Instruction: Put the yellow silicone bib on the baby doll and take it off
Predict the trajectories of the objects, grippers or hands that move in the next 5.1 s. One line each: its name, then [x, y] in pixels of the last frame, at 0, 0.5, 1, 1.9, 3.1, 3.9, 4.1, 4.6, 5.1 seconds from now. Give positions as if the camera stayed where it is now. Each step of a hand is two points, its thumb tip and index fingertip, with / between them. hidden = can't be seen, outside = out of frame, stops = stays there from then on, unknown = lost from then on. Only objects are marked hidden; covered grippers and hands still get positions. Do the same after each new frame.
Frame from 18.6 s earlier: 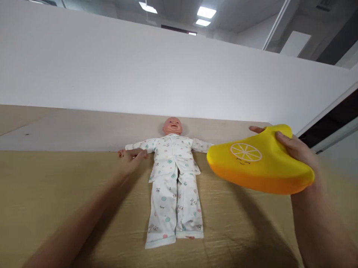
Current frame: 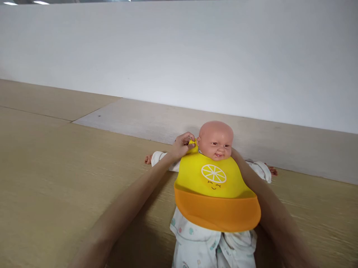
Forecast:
baby doll in white pajamas: hidden hidden [213, 232] [211, 228] [209, 224] stops
left hand: [195, 146]/[193, 143] [196, 145]/[194, 141] [194, 149]/[196, 134] unknown

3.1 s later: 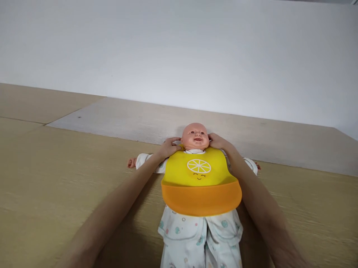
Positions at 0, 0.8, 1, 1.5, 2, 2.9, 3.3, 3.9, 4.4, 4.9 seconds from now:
left hand: [182, 148]/[184, 141] [174, 145]/[176, 142] [160, 162]/[163, 154] [154, 169]/[156, 158] [178, 226]/[174, 227] [201, 251]/[205, 253] [199, 249]/[202, 251] [200, 250]/[201, 252] [189, 240]/[193, 247] [170, 201]/[162, 216]
right hand: [205, 145]/[199, 142] [225, 150]/[219, 152] [238, 166]/[235, 160] [250, 175]/[247, 163] [237, 214]/[234, 208] [218, 243]/[214, 239] [216, 253]/[214, 247] [210, 246]/[210, 244] [214, 266]/[212, 260] outside

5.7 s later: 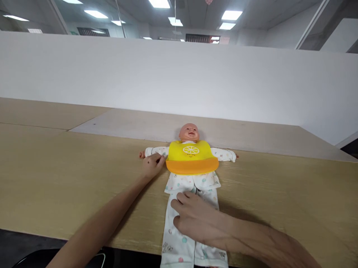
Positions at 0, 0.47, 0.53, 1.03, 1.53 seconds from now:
right hand: [178, 223]/[183, 223] [179, 222]/[180, 223] [179, 222]/[182, 224] [179, 228]/[181, 228] [180, 232]/[186, 234]

